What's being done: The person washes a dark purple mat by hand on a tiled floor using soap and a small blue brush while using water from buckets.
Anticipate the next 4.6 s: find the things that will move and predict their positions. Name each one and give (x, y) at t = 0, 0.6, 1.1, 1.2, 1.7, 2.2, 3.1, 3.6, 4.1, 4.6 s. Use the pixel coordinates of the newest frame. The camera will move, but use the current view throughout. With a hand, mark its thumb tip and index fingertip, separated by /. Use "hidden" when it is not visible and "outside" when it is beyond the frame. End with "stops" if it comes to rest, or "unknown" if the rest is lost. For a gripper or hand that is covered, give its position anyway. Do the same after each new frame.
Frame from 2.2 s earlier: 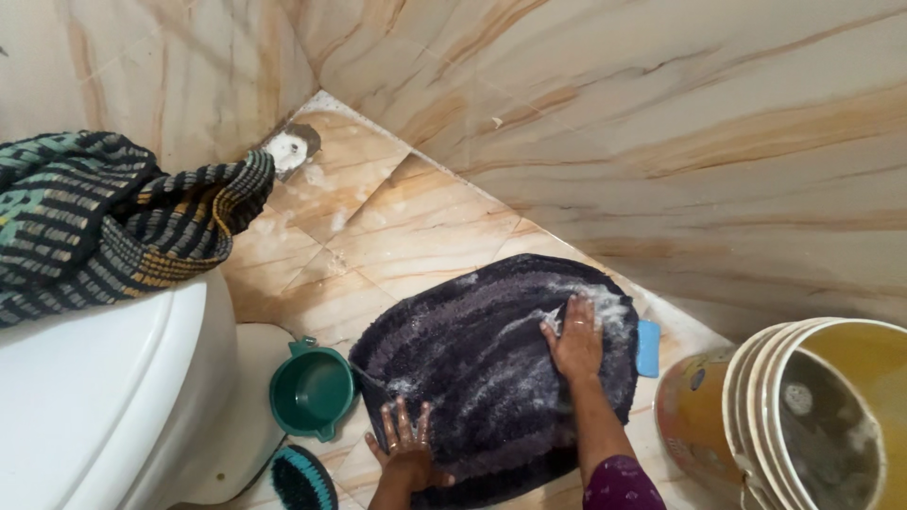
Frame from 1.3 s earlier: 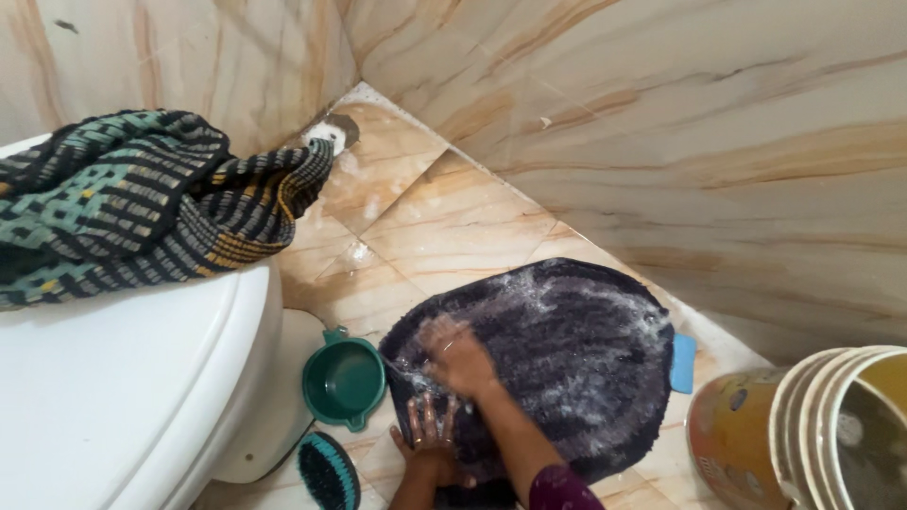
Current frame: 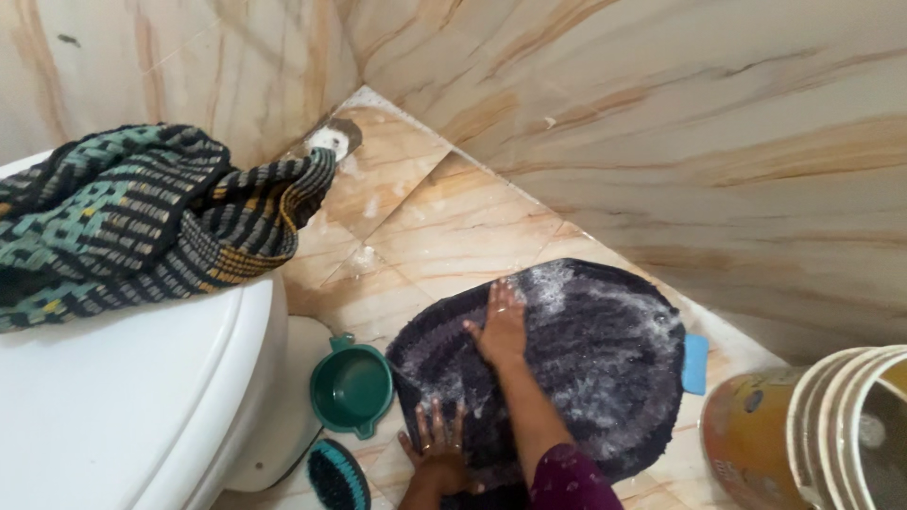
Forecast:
right hand: (462, 322)/(491, 280) (476, 341)/(509, 302) (495, 333)/(521, 297) (450, 371)/(465, 324) (474, 339)/(499, 304) (484, 338)/(504, 301) (439, 371)/(444, 326) (437, 374)/(440, 330) (430, 378)/(449, 327) (460, 365)/(484, 318)

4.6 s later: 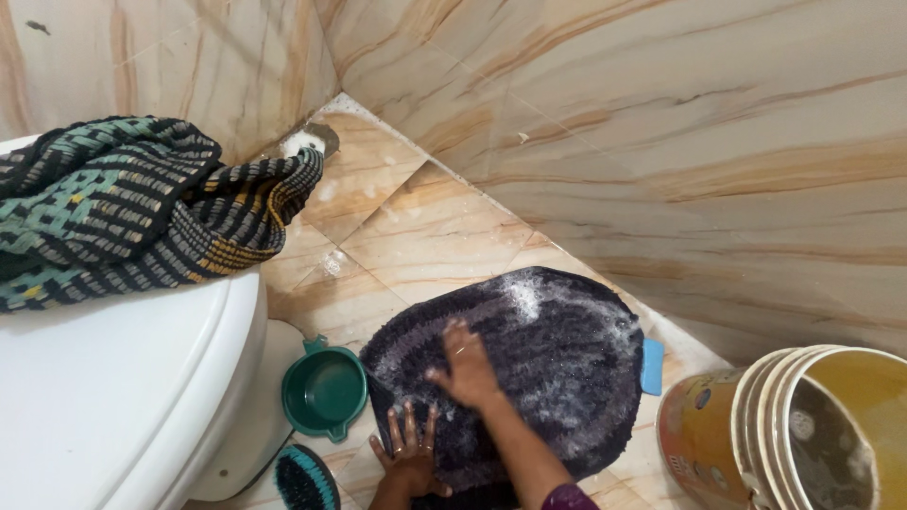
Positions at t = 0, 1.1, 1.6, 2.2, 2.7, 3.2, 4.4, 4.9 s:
right hand: (433, 369)/(458, 323) (488, 343)/(517, 305) (509, 350)/(536, 308) (519, 361)/(542, 331) (488, 408)/(499, 363) (445, 445)/(443, 387) (462, 403)/(492, 356) (517, 354)/(553, 317)

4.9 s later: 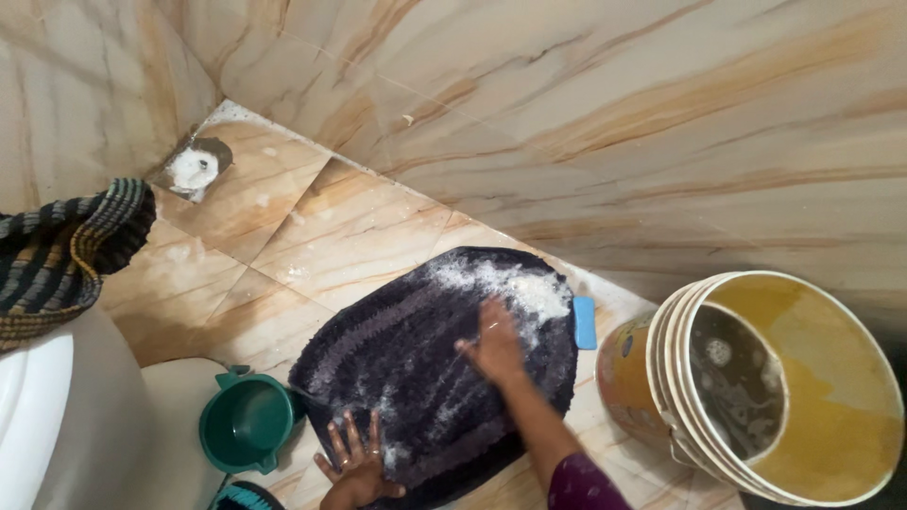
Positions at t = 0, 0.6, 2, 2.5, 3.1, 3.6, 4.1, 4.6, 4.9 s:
right hand: (458, 343)/(490, 299) (436, 332)/(455, 287) (371, 389)/(392, 335) (412, 330)/(449, 296) (418, 316)/(447, 281) (418, 321)/(430, 283) (363, 382)/(366, 330) (366, 379)/(390, 328) (426, 371)/(436, 328)

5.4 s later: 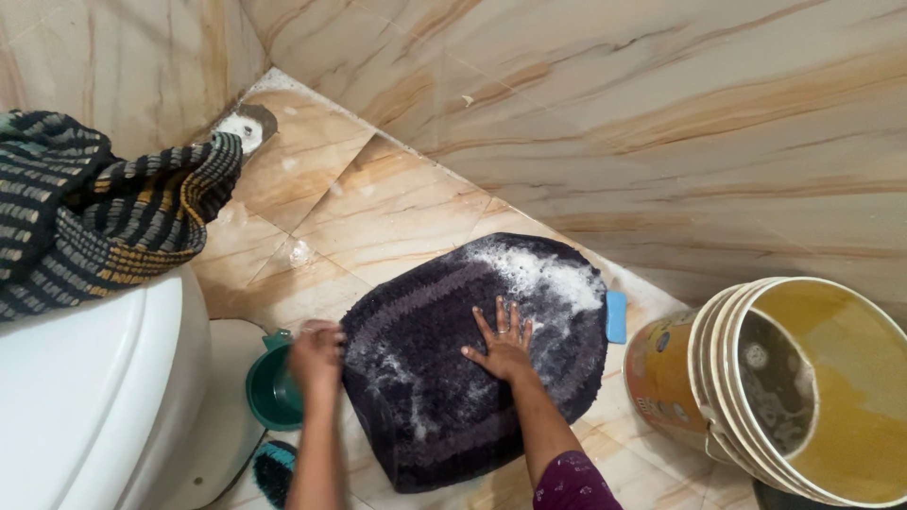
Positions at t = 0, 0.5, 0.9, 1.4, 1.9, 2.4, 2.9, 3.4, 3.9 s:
left hand: (331, 331)/(339, 332) (303, 356)/(309, 357) (473, 341)/(482, 332) (432, 424)/(388, 354) (429, 438)/(394, 352) (428, 441)/(394, 354) stops
right hand: (460, 351)/(475, 309) (461, 352)/(476, 309) (465, 358)/(479, 314) (430, 335)/(453, 305) (461, 296)/(489, 267) (475, 291)/(501, 262) (439, 314)/(458, 275) (407, 379)/(405, 340) (405, 397)/(406, 353)

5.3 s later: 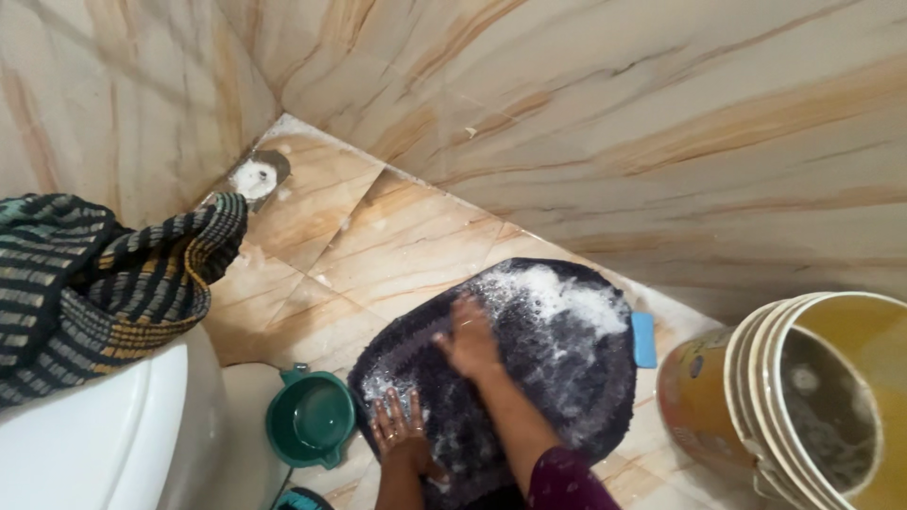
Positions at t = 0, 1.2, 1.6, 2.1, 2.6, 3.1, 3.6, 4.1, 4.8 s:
right hand: (437, 336)/(459, 298) (403, 367)/(414, 317) (457, 302)/(478, 269) (438, 328)/(447, 290) (431, 379)/(430, 341) (433, 415)/(421, 376) (424, 421)/(433, 368) (434, 414)/(444, 361) (451, 462)/(449, 399)

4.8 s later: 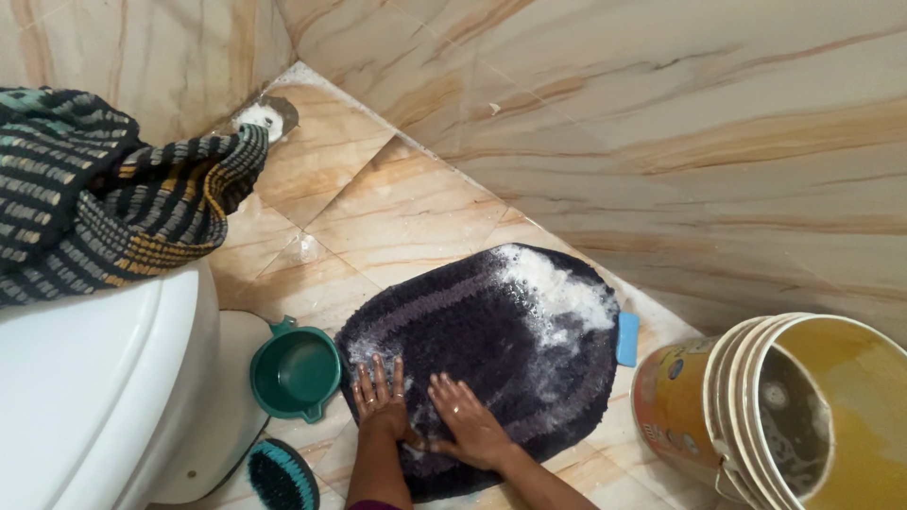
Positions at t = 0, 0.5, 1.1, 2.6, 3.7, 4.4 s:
right hand: (433, 439)/(438, 377) (443, 407)/(458, 349) (430, 398)/(444, 344) (468, 308)/(484, 276) (431, 304)/(444, 272) (460, 291)/(484, 258)

